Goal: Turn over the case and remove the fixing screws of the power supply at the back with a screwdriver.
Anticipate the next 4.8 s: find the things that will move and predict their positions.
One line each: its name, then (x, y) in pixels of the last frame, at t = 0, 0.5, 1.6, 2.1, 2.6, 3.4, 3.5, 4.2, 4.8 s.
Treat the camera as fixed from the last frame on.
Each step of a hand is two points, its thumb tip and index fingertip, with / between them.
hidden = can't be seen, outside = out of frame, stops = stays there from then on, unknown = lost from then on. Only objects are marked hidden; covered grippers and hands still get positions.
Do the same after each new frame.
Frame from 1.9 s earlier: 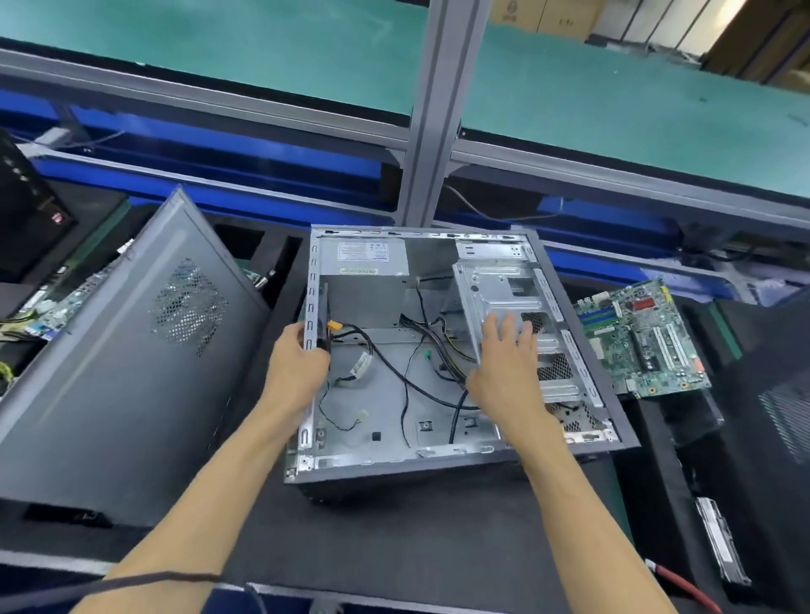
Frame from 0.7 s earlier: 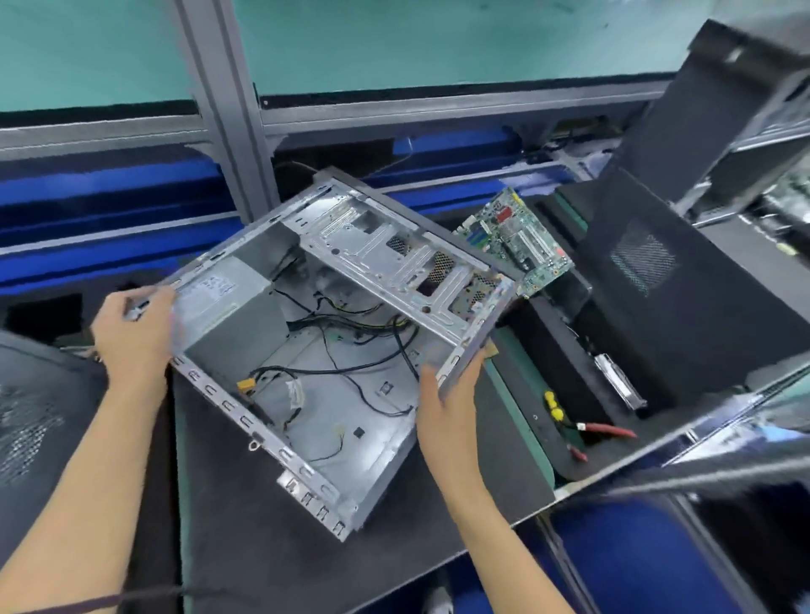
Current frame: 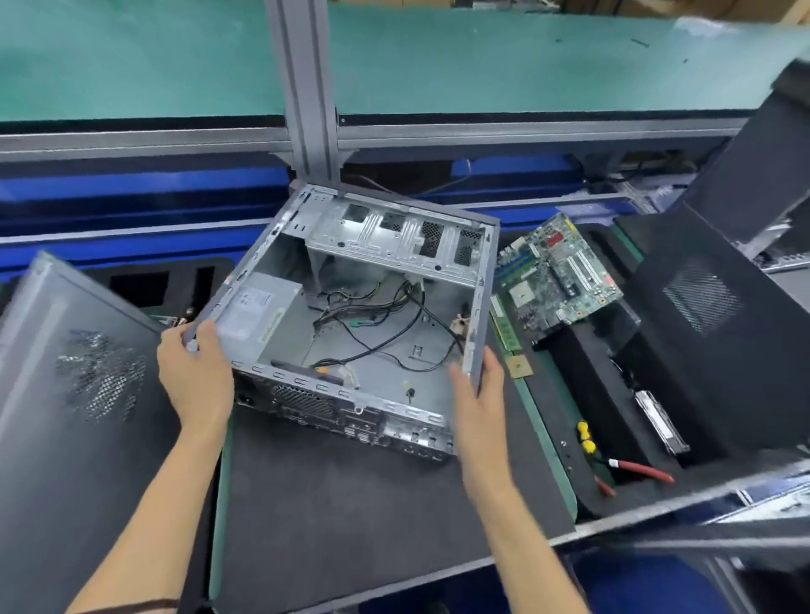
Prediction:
yellow-handled screwdriver: (586, 438) (586, 438) (625, 425) (592, 363) (423, 452) (409, 460) (411, 460) (397, 467) (394, 474)
small black screw: hidden hidden hidden hidden (401, 379) (394, 385) (396, 387) (395, 395) (395, 386)
left hand: (201, 325)/(197, 327) (252, 360)/(217, 345) (630, 431)/(629, 444) (550, 331)/(569, 341) (380, 401)/(384, 366) (384, 385)/(389, 361) stops
right hand: (453, 359)/(479, 338) (528, 321)/(507, 307) (704, 453)/(686, 419) (572, 372)/(565, 371) (424, 461)/(406, 479) (410, 474)/(383, 473) (412, 473)/(386, 475) (387, 479)/(374, 496) (387, 462)/(380, 480)

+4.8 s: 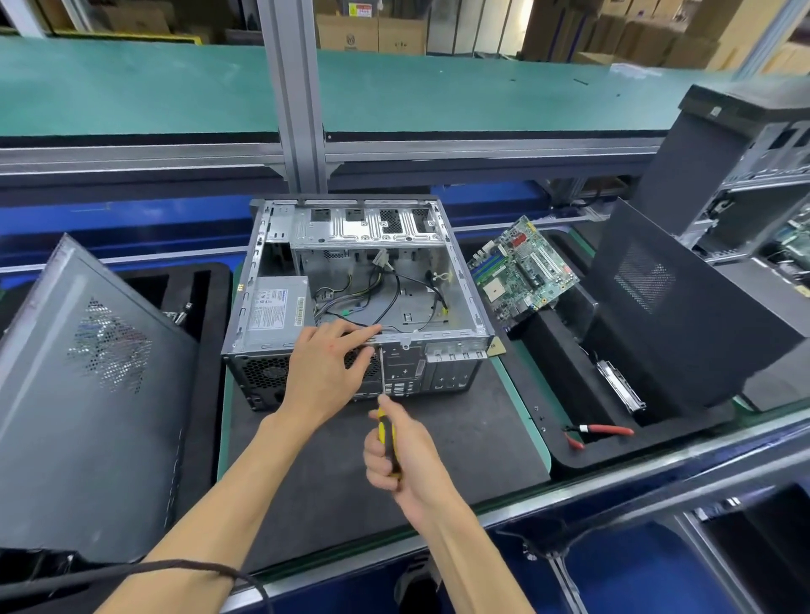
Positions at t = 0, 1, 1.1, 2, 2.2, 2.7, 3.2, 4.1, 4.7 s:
yellow-handled screwdriver: (383, 418) (398, 398) (395, 410) (397, 403) (398, 401) (392, 407) stops
right hand: (377, 404)/(371, 422) (403, 401)/(382, 425) (404, 406)/(374, 430) unknown

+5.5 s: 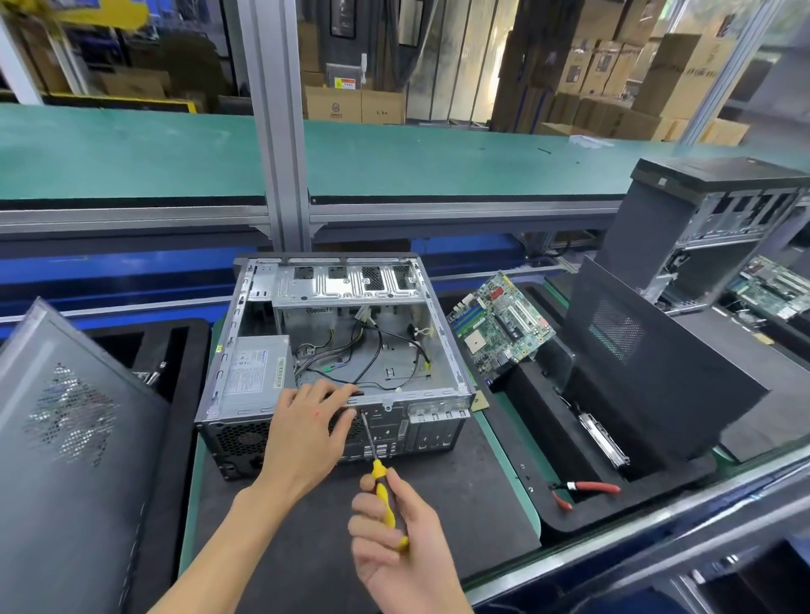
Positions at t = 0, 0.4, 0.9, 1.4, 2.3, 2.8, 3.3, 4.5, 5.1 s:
yellow-handled screwdriver: (380, 473) (376, 477) (379, 473) (375, 481) (362, 488) (368, 480) (374, 474) (368, 478) (379, 480)
right hand: (366, 480)/(359, 496) (369, 475)/(360, 502) (373, 486)/(364, 512) (367, 479)/(360, 502) (362, 486)/(334, 505) (362, 484)/(353, 493) (365, 474)/(362, 496) (355, 482)/(357, 493) (374, 481)/(356, 487)

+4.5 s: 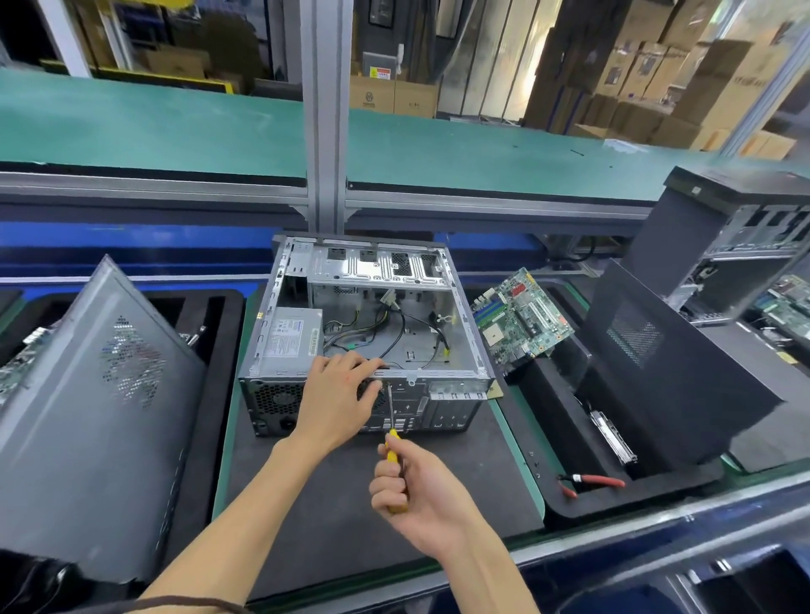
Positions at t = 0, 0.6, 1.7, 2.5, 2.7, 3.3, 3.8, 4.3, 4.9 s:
left hand: (377, 379)/(380, 364) (377, 378)/(381, 364) (378, 377)/(383, 361) (377, 377)/(381, 361) (377, 377)/(381, 361) (376, 378)/(379, 363) (377, 379)/(379, 362) (376, 378)/(379, 362) (382, 391)/(391, 411)
right hand: (381, 442)/(381, 452) (398, 443)/(382, 447) (389, 443)/(386, 458) (383, 448)/(388, 460) (386, 462)/(366, 467) (397, 442)/(389, 461) (402, 453)/(377, 461) (380, 450)/(370, 460) (382, 439)/(380, 454)

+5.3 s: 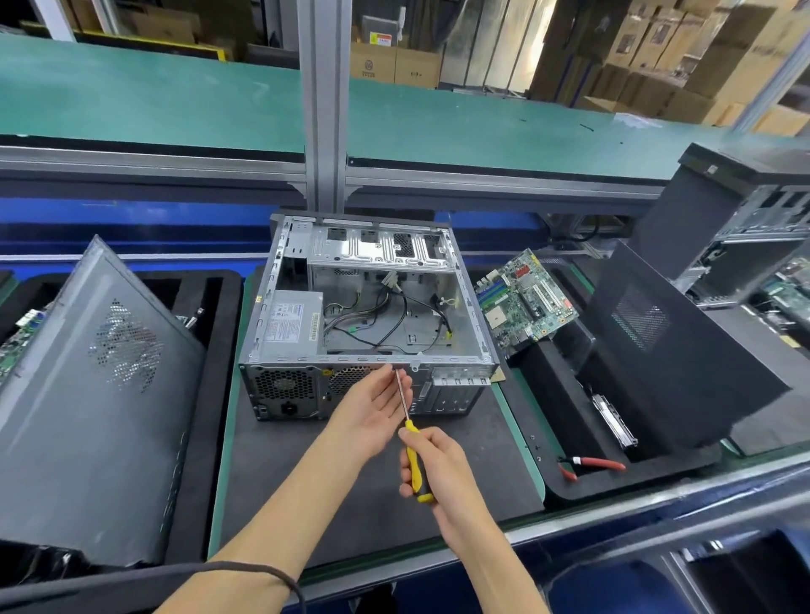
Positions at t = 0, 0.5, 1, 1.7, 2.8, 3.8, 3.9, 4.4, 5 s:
yellow-handled screwdriver: (411, 436) (428, 450) (487, 476) (487, 491) (335, 433) stops
small black screw: (397, 372) (403, 379) (447, 441) (462, 456) stops
left hand: (396, 368)/(406, 373) (397, 379)/(400, 381) (463, 441)/(466, 446) (459, 457)/(455, 450) (321, 374)/(336, 351) stops
right hand: (397, 432)/(400, 446) (414, 448)/(413, 459) (476, 473)/(475, 484) (478, 489)/(476, 498) (338, 441)/(314, 444) stops

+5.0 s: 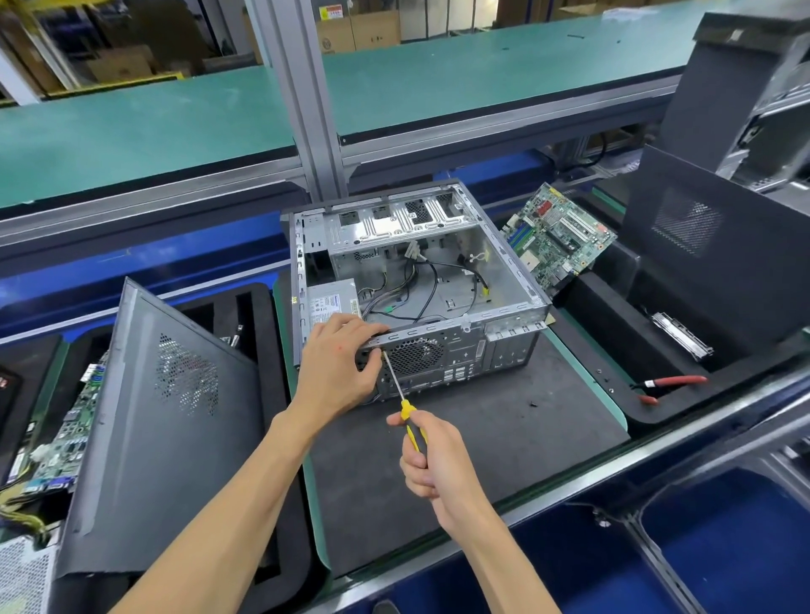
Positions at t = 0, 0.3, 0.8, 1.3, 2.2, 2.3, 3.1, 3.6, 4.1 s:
right hand: (414, 417)/(389, 424) (407, 411)/(388, 422) (407, 407)/(388, 439) (403, 401)/(388, 418) (399, 407)/(386, 418) (396, 409)/(382, 428) (421, 410)/(398, 430) (413, 414)/(388, 439) (408, 418)/(396, 436)

